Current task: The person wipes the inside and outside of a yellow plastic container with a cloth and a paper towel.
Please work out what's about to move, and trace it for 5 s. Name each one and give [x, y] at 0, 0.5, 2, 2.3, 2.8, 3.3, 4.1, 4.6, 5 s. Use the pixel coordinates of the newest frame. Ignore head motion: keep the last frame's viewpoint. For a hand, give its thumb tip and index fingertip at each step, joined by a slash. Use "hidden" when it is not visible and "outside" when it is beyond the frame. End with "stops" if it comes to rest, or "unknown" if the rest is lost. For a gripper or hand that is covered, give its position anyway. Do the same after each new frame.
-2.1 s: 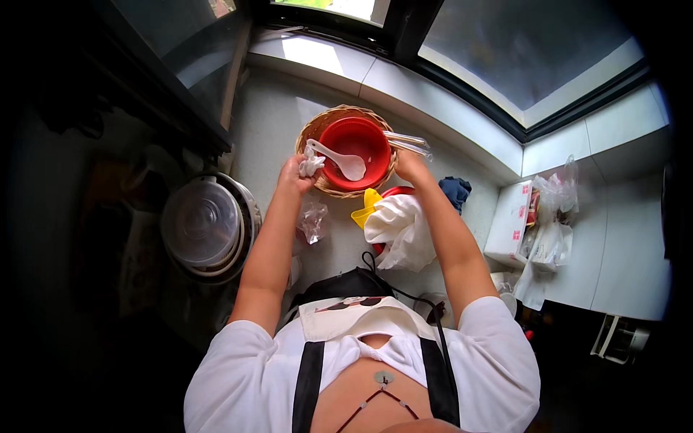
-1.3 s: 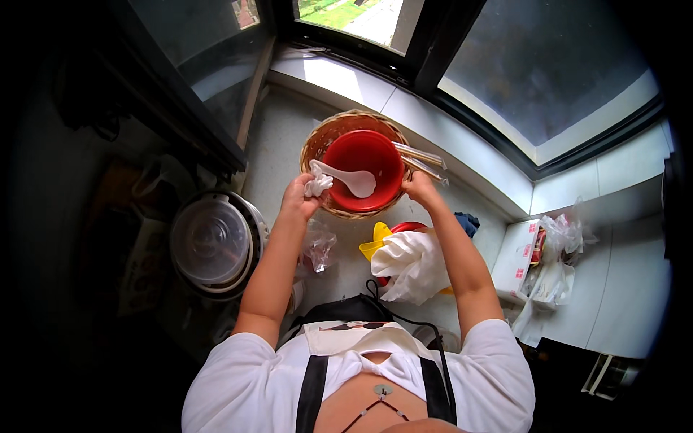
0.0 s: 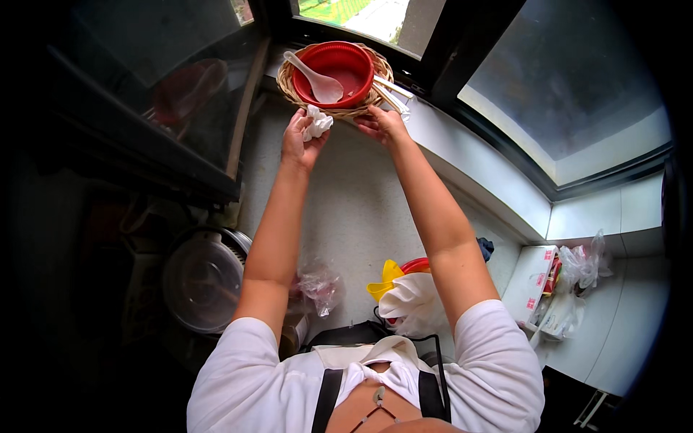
crumpled white paper towel: [316, 123] [313, 133] [377, 305] [377, 306] [371, 303] [402, 230] [418, 150] [406, 165] [415, 252]
red bowl with white cloth and yellow items: [409, 297] [409, 297] [417, 285] [418, 286] [419, 281] [450, 204] [453, 131] [456, 138] [456, 138]
left hand: [308, 115]/[312, 103] [305, 125]/[308, 115] [385, 290]/[385, 290] [385, 289]/[388, 291] [388, 292]/[388, 283] [414, 209]/[420, 201] [422, 132]/[428, 120] [402, 148]/[402, 141] [417, 236]/[419, 232]
right hand: [368, 104]/[366, 107] [378, 135]/[374, 133] [442, 264]/[448, 255] [443, 265]/[452, 256] [446, 259]/[453, 249] [486, 190]/[486, 181] [487, 130]/[483, 128] [504, 159]/[501, 155] [506, 233]/[506, 224]

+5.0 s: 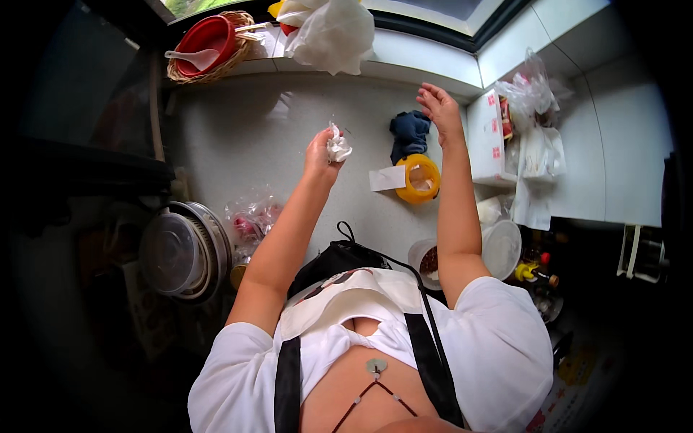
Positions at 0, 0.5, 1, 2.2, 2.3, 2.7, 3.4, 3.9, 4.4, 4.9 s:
crumpled white paper towel: [338, 146] [349, 171] hidden [340, 250] [340, 256] [328, 244] [327, 229] [334, 220] [331, 212] [355, 176]
yellow plastic container: [417, 179] [415, 176] [413, 178] [368, 197] [368, 197] [368, 197] [368, 197] [366, 198] [369, 193] [431, 112]
white paper slip: [388, 179] [388, 179] [388, 178] [335, 225] [335, 229] [384, 194] [370, 190] [364, 193] hidden hidden
left hand: [331, 131]/[334, 127] [347, 159]/[348, 152] [375, 205]/[386, 199] [341, 239]/[343, 214] [343, 244]/[345, 219] [329, 232]/[334, 215] [326, 218]/[331, 208] [335, 207]/[338, 197] [331, 199]/[334, 190] [358, 160]/[361, 150]
right hand: [423, 92]/[423, 85] [429, 178]/[435, 166] [426, 178]/[433, 168] [353, 216]/[349, 207] [352, 225]/[353, 216] [397, 184]/[394, 179] [381, 175]/[382, 173] [367, 197]/[365, 190] [372, 207]/[368, 197] [428, 127]/[429, 113]

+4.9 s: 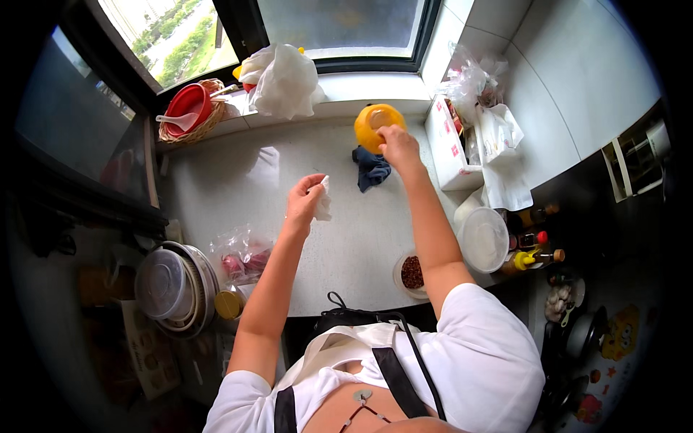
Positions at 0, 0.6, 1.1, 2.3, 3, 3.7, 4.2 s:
crumpled white paper towel: [323, 201] [341, 168] [359, 125] [321, 232] [299, 276] [294, 263] [290, 241]
yellow plastic container: [379, 129] [406, 91] [403, 83] [408, 80] stops
dark blue cloth: [370, 168] [370, 168] [370, 168] [367, 176] [347, 210] [318, 211] [355, 194]
left hand: [321, 186]/[324, 178] [338, 156]/[341, 152] [355, 110]/[359, 107] [314, 221]/[317, 213] [292, 266]/[296, 258] [285, 253]/[288, 245] [283, 233]/[286, 225]
right hand: [383, 145]/[381, 133] [407, 104]/[406, 94] [412, 91]/[413, 85] [365, 182]/[354, 166] [352, 202]/[347, 186] [324, 202]/[315, 190] [391, 123]/[387, 116]

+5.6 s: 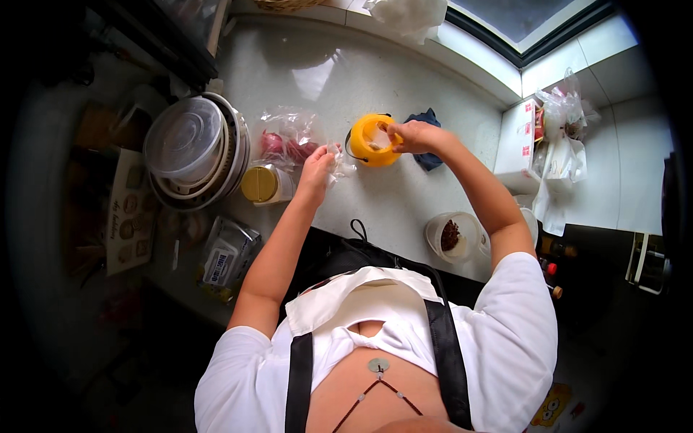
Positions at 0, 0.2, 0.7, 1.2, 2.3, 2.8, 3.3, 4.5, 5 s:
crumpled white paper towel: [340, 163] [341, 169] [364, 187] [437, 159] [396, 184] [399, 183] [367, 172] [374, 184] [379, 153]
yellow plastic container: [375, 140] [377, 146] [377, 148] [378, 146] [377, 175] [380, 174] [360, 183] stops
left hand: [334, 154]/[339, 147] [332, 158]/[338, 150] [359, 177]/[367, 171] [384, 165]/[388, 151] [378, 200]/[379, 185] [381, 206]/[385, 196] [366, 205]/[366, 198] [366, 204]/[371, 196] [364, 206]/[365, 200]
right hand: [397, 151]/[396, 141] [396, 156]/[399, 148] [372, 187]/[373, 184] [455, 153]/[460, 156] [386, 188]/[402, 158] [414, 169]/[408, 152] [377, 160]/[371, 155] [380, 191]/[389, 173] [382, 155]/[372, 154]

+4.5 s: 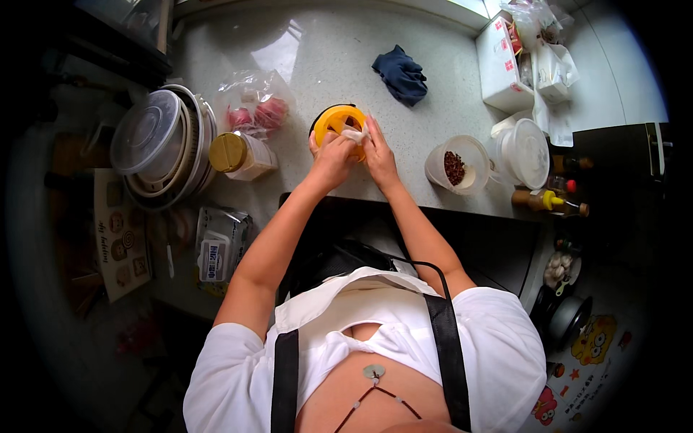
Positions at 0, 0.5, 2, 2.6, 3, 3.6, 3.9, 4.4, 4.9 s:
crumpled white paper towel: [356, 134] [355, 104] [370, 148] [339, 118] [354, 108] [396, 125] [388, 106] [366, 125] [323, 125]
yellow plastic container: [340, 132] [342, 133] [342, 133] [340, 132] [341, 132] [352, 132] [359, 135] [348, 136] [344, 144]
left hand: [354, 157]/[357, 147] [353, 160]/[352, 153] [356, 159]/[355, 151] [356, 158]/[355, 149] [355, 159]/[353, 150] [341, 157]/[348, 153] [337, 142]/[357, 131] [344, 147]/[318, 125] [346, 149]/[327, 139]
right hand: [364, 139]/[370, 119] [358, 104]/[348, 107] [371, 141]/[374, 126] [344, 107]/[351, 99] [351, 100]/[343, 98] [407, 116]/[396, 109] [402, 97]/[392, 92] [377, 113]/[367, 110] [318, 120]/[312, 112]

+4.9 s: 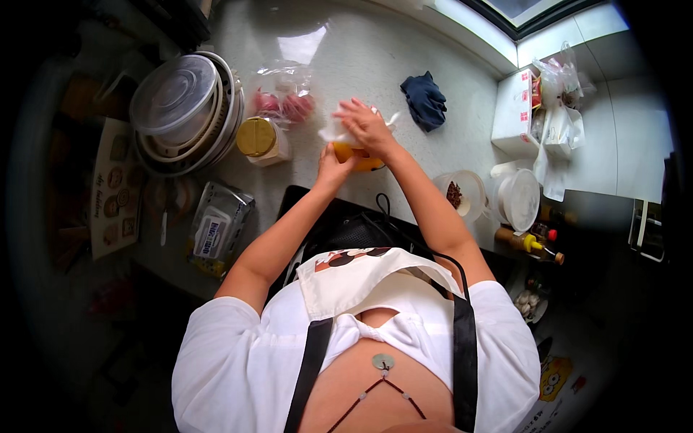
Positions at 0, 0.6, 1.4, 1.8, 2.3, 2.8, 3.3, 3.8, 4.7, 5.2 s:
crumpled white paper towel: [344, 129] [354, 109] [368, 121] [364, 122] [356, 126] [355, 117] [398, 121] [389, 142] [381, 155] [385, 146]
yellow plastic container: [358, 152] [359, 143] [363, 146] [365, 144] [364, 147] [364, 143] [368, 142] stops
left hand: [358, 156]/[341, 141] [358, 155]/[342, 142] [356, 150]/[344, 143] [354, 140]/[338, 126] [356, 145]/[341, 129] [358, 145]/[345, 135] [359, 142]/[346, 119] [363, 129]/[370, 117] stops
right hand: [341, 123]/[336, 114] [357, 103]/[357, 102] [382, 118]/[380, 112] [364, 120]/[365, 112] [354, 125]/[355, 119] [346, 111]/[348, 107] [395, 107]/[399, 104] [385, 139]/[389, 138] [378, 154]/[382, 152] [386, 139]/[391, 139]

